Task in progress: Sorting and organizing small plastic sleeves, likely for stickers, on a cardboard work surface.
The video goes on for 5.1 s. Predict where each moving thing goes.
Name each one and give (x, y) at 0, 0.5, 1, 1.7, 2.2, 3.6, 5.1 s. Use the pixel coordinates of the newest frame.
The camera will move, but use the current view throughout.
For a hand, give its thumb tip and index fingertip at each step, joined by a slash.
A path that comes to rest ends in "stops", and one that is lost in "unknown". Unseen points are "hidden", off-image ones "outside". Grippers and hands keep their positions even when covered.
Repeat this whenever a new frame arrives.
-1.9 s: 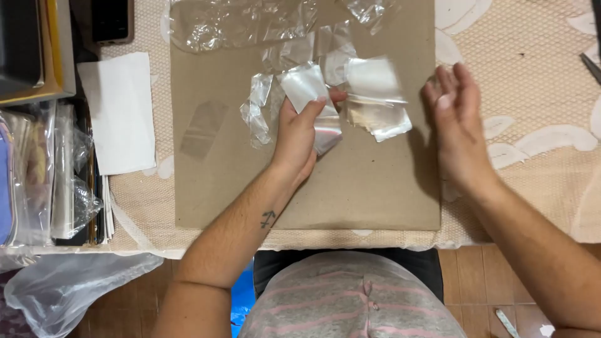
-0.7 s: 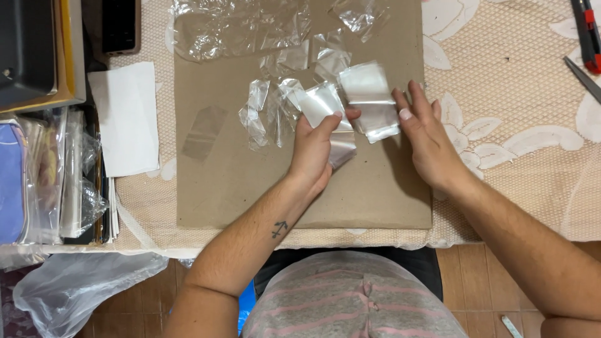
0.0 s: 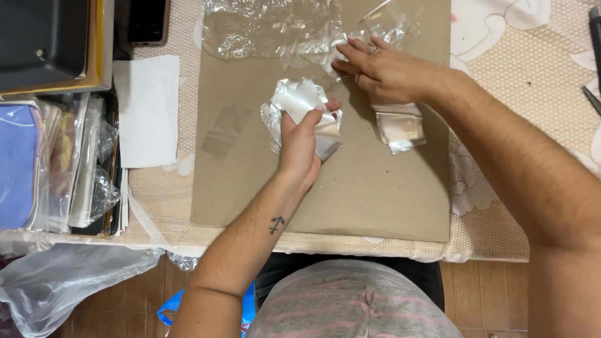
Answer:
stack of clear plastic sleeves: (308, 113) (343, 111) (337, 109) (349, 116) (341, 115) (342, 116) (390, 174)
flat clear plastic sleeve: hidden (367, 110) (404, 107) (388, 95) hidden hidden hidden
flat clear plastic sleeve: hidden hidden hidden (369, 120) (403, 105) hidden hidden
left hand: (323, 107)/(317, 97) (376, 124)/(355, 98) (349, 113)/(360, 109) (382, 134)/(368, 109) (368, 122)/(360, 109) (358, 114)/(358, 105) (376, 185)/(390, 132)
right hand: (358, 79)/(332, 59) (386, 119)/(390, 104) (408, 97)/(417, 109) (378, 129)/(386, 126) (418, 97)/(415, 105) (402, 92)/(409, 97) (373, 197)/(399, 135)

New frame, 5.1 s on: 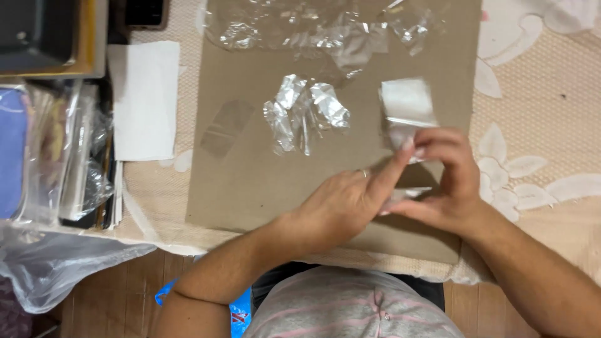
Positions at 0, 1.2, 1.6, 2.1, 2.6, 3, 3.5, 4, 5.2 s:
stack of clear plastic sleeves: (404, 193) (311, 208) (188, 78) (217, 96) (226, 96) (242, 109) (272, 148) (273, 154) (263, 207)
flat clear plastic sleeve: (225, 127) (225, 127) (225, 127) (225, 127) (235, 125) (259, 146) (307, 191) (299, 191) (306, 218)
left hand: (387, 202)/(409, 150) (313, 193)/(327, 188) (204, 78)/(188, 98) (236, 127)/(203, 115) (237, 112)/(221, 113) (267, 129)/(260, 123) (301, 170)/(299, 145) (298, 167)/(301, 164) (297, 207)/(307, 203)
right hand: (383, 216)/(418, 152) (314, 201)/(314, 197) (289, 231)/(276, 206) (320, 204)/(305, 193) (305, 204)/(301, 201) (315, 204)/(318, 187) (319, 179)/(318, 180) (321, 174)/(317, 178) (307, 217)/(295, 180)

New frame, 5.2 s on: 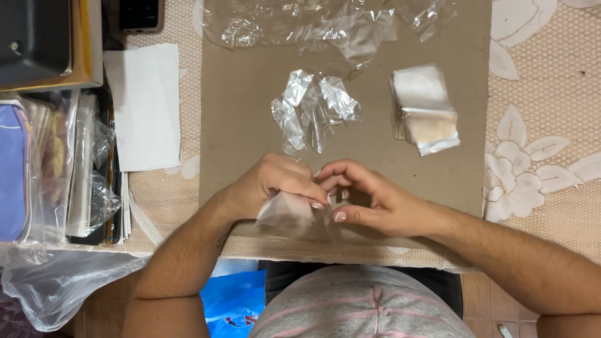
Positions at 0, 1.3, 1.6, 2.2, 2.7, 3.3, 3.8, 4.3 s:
stack of clear plastic sleeves: (285, 210) (263, 125) (264, 125) (343, 186) (353, 193) (368, 190) (371, 186) (372, 180)
flat clear plastic sleeve: (329, 218) (426, 98) (425, 100) hidden hidden hidden hidden hidden
left hand: (320, 208)/(330, 203) (274, 110)/(284, 101) (272, 110)/(288, 102) (361, 189)/(365, 168) (367, 201)/(375, 184) (382, 217)/(388, 203) (382, 223)/(395, 191) (402, 216)/(416, 135)
right hand: (330, 217)/(314, 179) (447, 97)/(455, 86) (450, 91)/(465, 83) (328, 239)/(359, 178) (341, 231)/(361, 160) (371, 177)/(366, 175) (375, 185)/(372, 182) (374, 182)/(372, 176)

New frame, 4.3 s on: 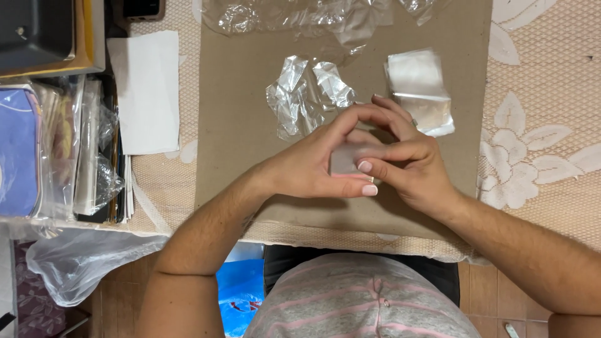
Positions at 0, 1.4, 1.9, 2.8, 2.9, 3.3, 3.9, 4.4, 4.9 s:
stack of clear plastic sleeves: (352, 161) (354, 158) (358, 166) (275, 73) (269, 72) (214, 41) (197, 44) (247, 64) (230, 56)
crumpled clear plastic sleeve: (292, 73) (292, 73) (292, 73) (289, 78) (292, 74) (261, 37) (238, 22) (215, 59) (196, 43)
crumpled clear plastic sleeve: (333, 84) (333, 84) (333, 84) (328, 81) (330, 80) (337, 70) (333, 63) (308, 66) (280, 42)
left hand: (377, 195)/(394, 116) (371, 175)/(369, 189) (371, 163)/(365, 175) (284, 102)/(264, 95) (281, 95)/(267, 93) (247, 53)/(243, 65) (235, 49)/(232, 46) (283, 77)/(286, 70) (266, 63)/(268, 57)
right hand: (357, 165)/(355, 158) (363, 153)/(360, 145) (366, 159)/(364, 149) (334, 113)/(343, 73) (336, 101)/(340, 69) (348, 74)/(347, 85) (332, 69)/(321, 51) (307, 71)/(319, 77) (313, 55)/(308, 57)

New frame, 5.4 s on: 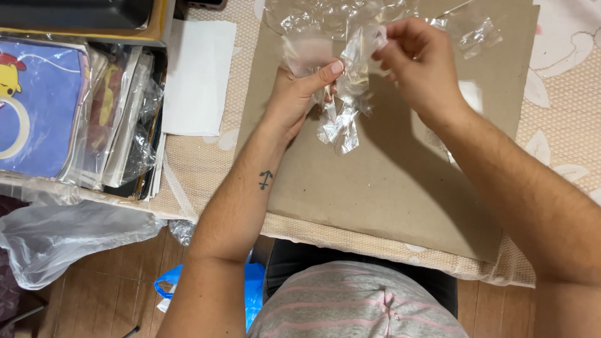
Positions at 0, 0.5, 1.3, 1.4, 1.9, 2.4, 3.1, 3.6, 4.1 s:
stack of clear plastic sleeves: (310, 58) (312, 60) (236, 42) (235, 45) (255, 46) (256, 47) (271, 44) (269, 41) (266, 43)
crumpled clear plastic sleeve: hidden hidden (285, 41) (285, 53) (288, 65) stops
crumpled clear plastic sleeve: (360, 56) (374, 39) (350, 111) stops
crumpled clear plastic sleeve: (344, 89) (344, 89) (344, 89) (344, 89) (353, 87) (366, 99) (320, 53) (338, 27) hidden
left hand: (342, 67)/(335, 58) (342, 65)/(339, 53) (234, 17)/(247, 14) (231, 16)/(249, 20) (261, 24)/(269, 17) (272, 28)/(281, 30) (287, 57)/(282, 51) (286, 53)/(282, 51) (281, 54)/(277, 50)
right hand: (380, 45)/(377, 42) (384, 35)/(383, 40) (305, 25)/(318, 2) (296, 42)/(311, 18) (338, 88)/(357, 63) (353, 96)/(354, 86) (321, 63)/(323, 61) (354, 32)/(347, 28) (327, 37)/(336, 38)

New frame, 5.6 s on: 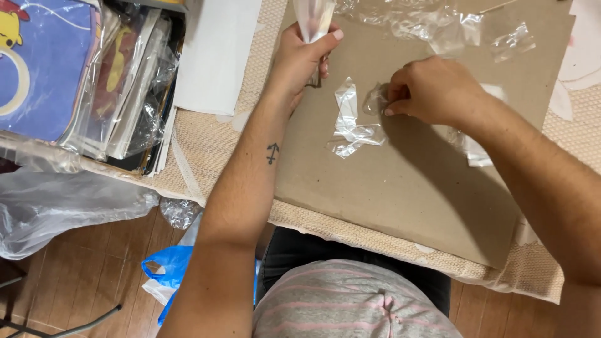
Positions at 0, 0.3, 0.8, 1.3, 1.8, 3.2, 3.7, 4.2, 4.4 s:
stack of clear plastic sleeves: (316, 26) (347, 40) (332, 31) (306, 19) (301, 21) (328, 25) (316, 19) (302, 18) (304, 21)
crumpled clear plastic sleeve: (385, 101) (406, 71) (388, 52) (401, 14) hidden hidden hidden hidden hidden
crumpled clear plastic sleeve: (346, 105) (346, 105) (346, 105) (346, 105) (345, 107) (367, 49) (370, 10) hidden hidden
left hand: (340, 35)/(337, 34) (376, 60)/(370, 48) (366, 46)/(353, 43) (335, 20)/(325, 27) (326, 18)/(327, 25) (363, 40)/(357, 38) (347, 30)/(342, 31) (330, 22)/(328, 23) (333, 25)/(330, 24)
right hand: (389, 113)/(398, 104) (391, 91)/(398, 64) (410, 51)/(411, 37) (406, 21)/(403, 21) (357, 110)/(347, 82) (371, 29)/(366, 31) outside/(395, 2) (362, 139)/(358, 111) (364, 149)/(367, 137)

